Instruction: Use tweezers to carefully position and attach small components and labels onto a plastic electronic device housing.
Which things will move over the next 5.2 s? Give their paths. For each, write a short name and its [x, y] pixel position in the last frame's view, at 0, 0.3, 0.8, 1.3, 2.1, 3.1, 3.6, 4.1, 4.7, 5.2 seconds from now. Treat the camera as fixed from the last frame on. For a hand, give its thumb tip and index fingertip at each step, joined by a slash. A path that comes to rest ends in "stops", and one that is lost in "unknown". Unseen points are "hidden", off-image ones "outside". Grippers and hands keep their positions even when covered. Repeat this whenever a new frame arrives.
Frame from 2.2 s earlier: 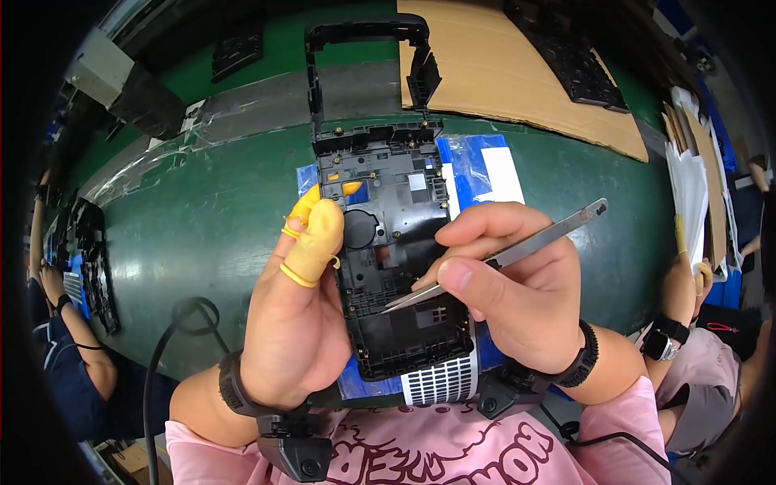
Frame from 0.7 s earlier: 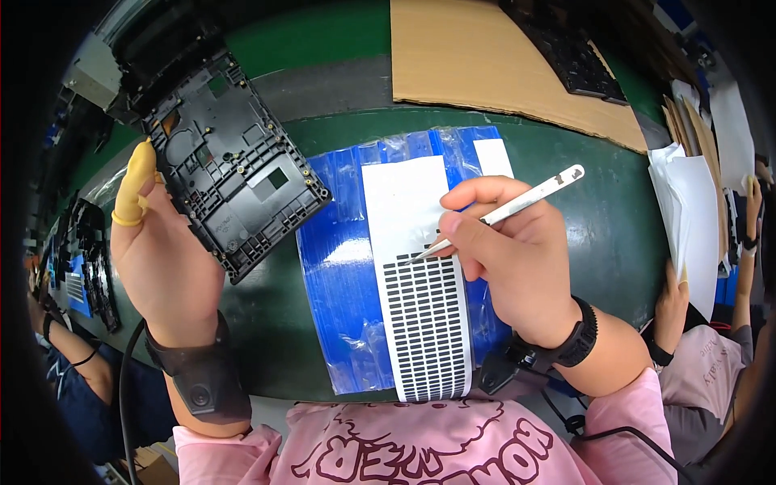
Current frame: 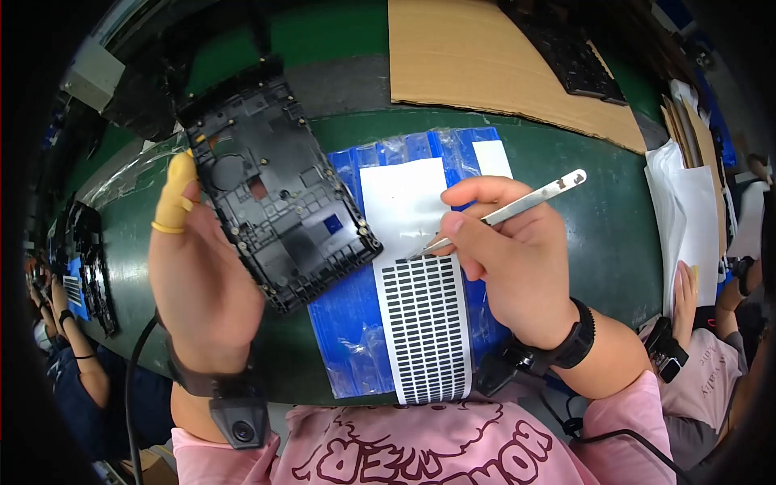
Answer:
metal tweezers: [500, 216] [516, 245] [506, 239] [499, 246] [553, 205] [611, 146] [512, 171] [540, 196] [561, 192] [510, 243]
black plastic device housing: [261, 170] [366, 217] [373, 223] [382, 230] [367, 220] hidden hidden hidden [231, 38] [231, 38]
black plastic device housing: [567, 55] [567, 55] [567, 55] [567, 55] [567, 55] [458, 17] [363, 181] [348, 163] [367, 174] [369, 196]
left hand: [167, 179]/[204, 140] [278, 201]/[336, 171] unknown
right hand: [451, 221]/[450, 200] [495, 233]/[486, 180] [462, 241]/[453, 196] [456, 249]/[448, 204] [532, 186]/[518, 156] [597, 117]/[587, 112] [464, 176]/[470, 163] [491, 194]/[492, 179] [517, 191]/[511, 167] [453, 248]/[452, 205]

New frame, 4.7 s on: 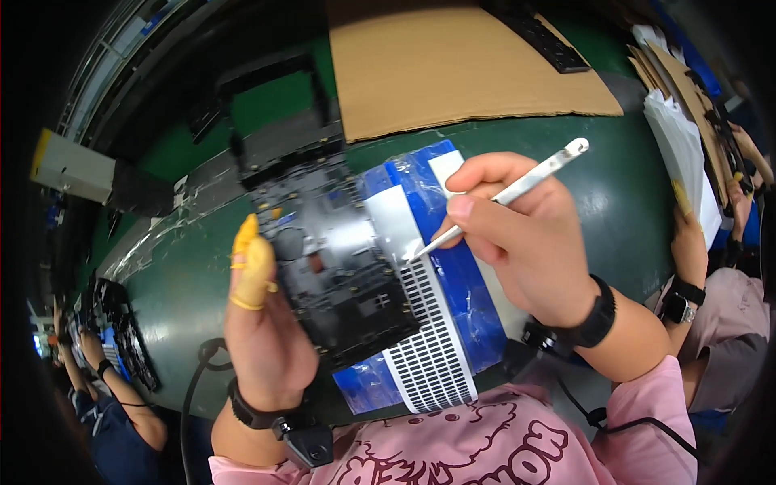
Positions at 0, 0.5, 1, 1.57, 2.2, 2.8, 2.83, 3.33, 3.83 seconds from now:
metal tweezers: [502, 199] [447, 265] [452, 258] [458, 251] [494, 209] [471, 204] [460, 208] [434, 242] [431, 244]
black plastic device housing: [321, 230] [326, 245] [327, 247] [331, 237] [278, 232] [313, 246] [316, 246] [333, 256] [332, 260]
left hand: [255, 247]/[275, 210] [275, 251]/[291, 219] [276, 254]/[292, 221] [356, 312]/[296, 213] [214, 238]/[230, 208] [260, 237]/[287, 201] [260, 238]/[289, 201] [277, 251]/[315, 212] [274, 254]/[313, 214]
right hand: [455, 211]/[447, 188] [398, 280]/[394, 241] unknown

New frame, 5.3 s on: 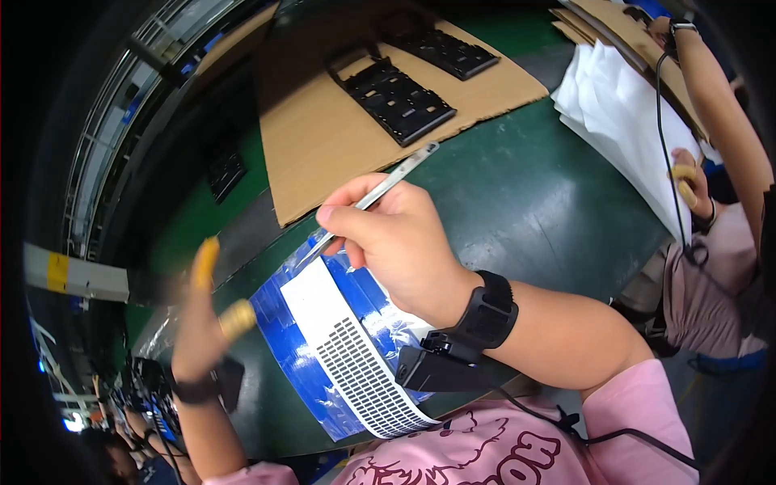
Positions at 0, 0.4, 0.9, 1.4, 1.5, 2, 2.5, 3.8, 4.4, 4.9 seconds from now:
metal tweezers: [369, 200] [367, 204] [387, 171] [348, 244] [345, 244] [389, 265] [382, 272] [327, 344] [331, 344] [338, 301]
black plastic device housing: [393, 97] [393, 97] [387, 95] [214, 317] [226, 350] [222, 348] [218, 350] [261, 334] [265, 334] [231, 333]
left hand: [258, 318]/[214, 245] [276, 298]/[258, 256] [360, 91]/[344, 100] [194, 295]/[208, 282] [213, 336]/[225, 315] [218, 342]/[218, 315] [211, 347]/[220, 317] [239, 349]/[243, 312] [245, 362]/[246, 314] [271, 380]/[213, 316]
right hand: [323, 211]/[326, 208] [330, 210]/[334, 213] [342, 187]/[341, 186] [313, 274]/[316, 273] [314, 271]/[317, 270] [356, 282]/[352, 273] [352, 287]/[348, 282] [309, 364]/[298, 335] [310, 359]/[303, 335] [317, 307]/[313, 285]

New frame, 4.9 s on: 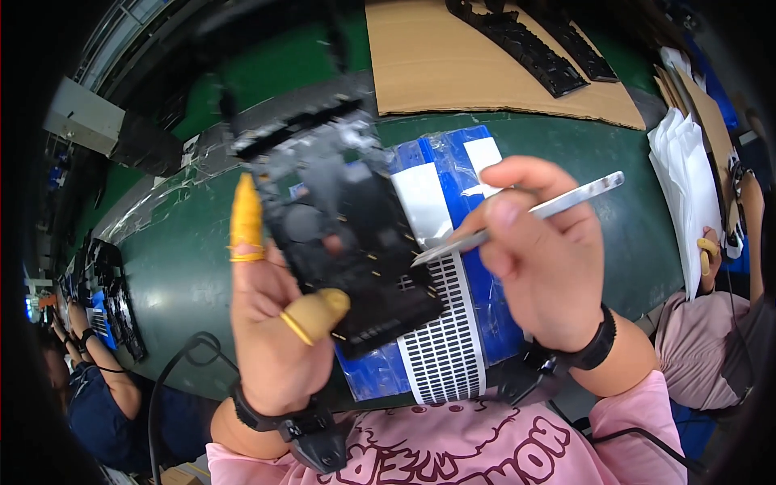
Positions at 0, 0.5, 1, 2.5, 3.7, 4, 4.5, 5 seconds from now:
metal tweezers: [527, 216] [520, 204] [527, 227] [506, 247] [551, 191] [519, 210] [508, 213] [499, 256]
black plastic device housing: [330, 206] [263, 207] [370, 230] [390, 235] hidden hidden [266, 73] [266, 73]
black plastic device housing: [527, 48] [527, 48] [527, 48] [527, 48] [460, 10] [368, 190] [329, 215] [383, 231]
left hand: [348, 301]/[261, 181] [190, 225]/[203, 178] [302, 228]/[313, 186] [382, 298]/[329, 194] outside [235, 140]/[279, 124] [233, 187]/[269, 164] [303, 214]/[332, 180]
right hand: [493, 213]/[487, 186] [478, 209]/[476, 192] [496, 222]/[486, 188] [457, 247]/[449, 216] [512, 195]/[500, 183] [476, 219]/[480, 213] [474, 219]/[473, 201] [477, 260]/[461, 213]

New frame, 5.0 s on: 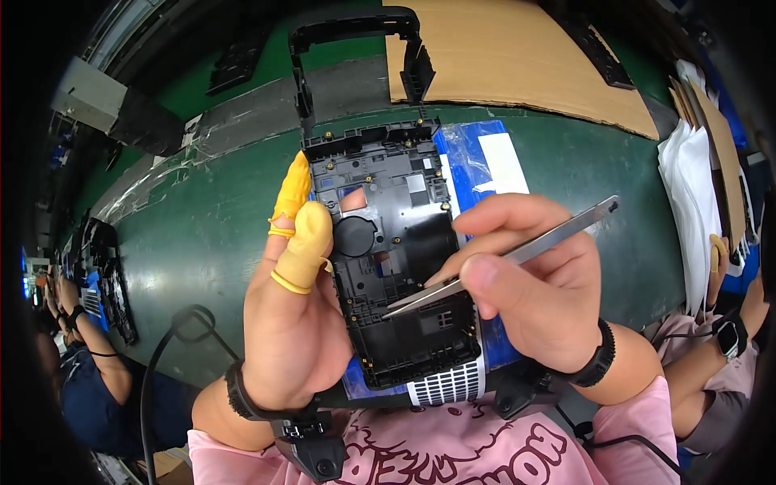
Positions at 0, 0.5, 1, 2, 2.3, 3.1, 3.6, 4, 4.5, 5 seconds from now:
metal tweezers: [509, 258] [504, 266] [518, 257] [525, 218] [546, 226] [518, 252] [517, 252] [545, 207] [604, 169] [645, 154]
black plastic device housing: [386, 224] [384, 230] [392, 225] [299, 189] [359, 218] [410, 241] [412, 241] [397, 243] hidden hidden
black plastic device housing: [599, 53] [599, 53] [599, 53] [599, 53] [599, 53] [599, 53] [599, 53] [599, 53] [599, 53] [582, 48]
left hand: [300, 202]/[333, 168] [303, 203]/[350, 176] [396, 311]/[333, 166] [217, 206]/[227, 153] [285, 190]/[335, 154] [331, 215]/[384, 186] [330, 217]/[381, 184] [375, 272]/[368, 178] outside [556, 15]/[531, 8]
right hand: [486, 261]/[470, 210] [476, 270]/[460, 223] [480, 267]/[467, 218] [484, 224]/[480, 205] [532, 215]/[517, 175] [484, 261]/[474, 212] [483, 264]/[474, 215] [561, 181]/[535, 154] [580, 153]/[569, 133] [638, 132]/[628, 121]

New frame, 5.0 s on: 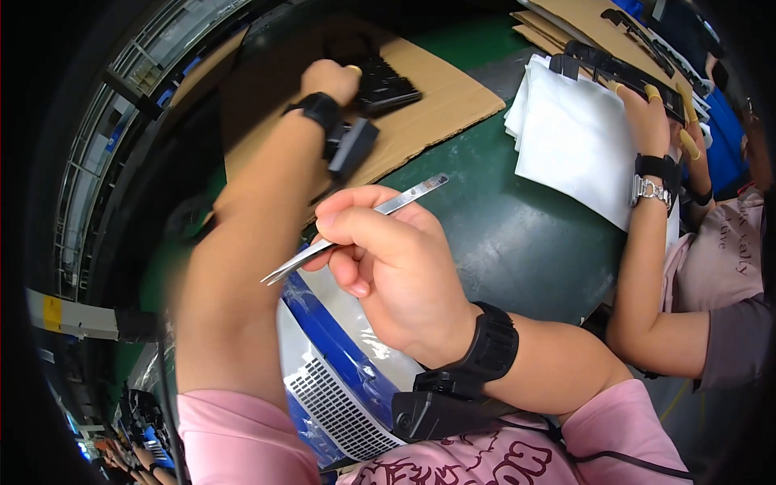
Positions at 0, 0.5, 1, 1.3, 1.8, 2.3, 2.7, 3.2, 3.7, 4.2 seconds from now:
metal tweezers: [364, 221] [301, 306] [326, 313] [318, 339] [316, 342] [290, 368] [290, 384] [293, 383] [285, 373] [308, 351]
black plastic device housing: [378, 82] [175, 310] [230, 353] [233, 354] [226, 347] [276, 346] [288, 345] [288, 346] [279, 335] [220, 345]
left hand: [344, 70]/[327, 78] [160, 325]/[170, 304] [182, 383]/[176, 349] [160, 389]/[170, 362] [165, 380]/[163, 348] [208, 374]/[224, 339] [215, 375]/[233, 341] [214, 375]/[231, 342] [251, 407]/[215, 344] [167, 389]/[158, 366]
right hand: [326, 221]/[317, 217] [268, 327]/[271, 321] [308, 327]/[305, 316] [302, 349]/[299, 334] [300, 351]/[297, 341] [282, 369]/[276, 346] [284, 395]/[273, 368] [285, 393]/[277, 369] [283, 373]/[273, 348] [293, 361]/[291, 352]

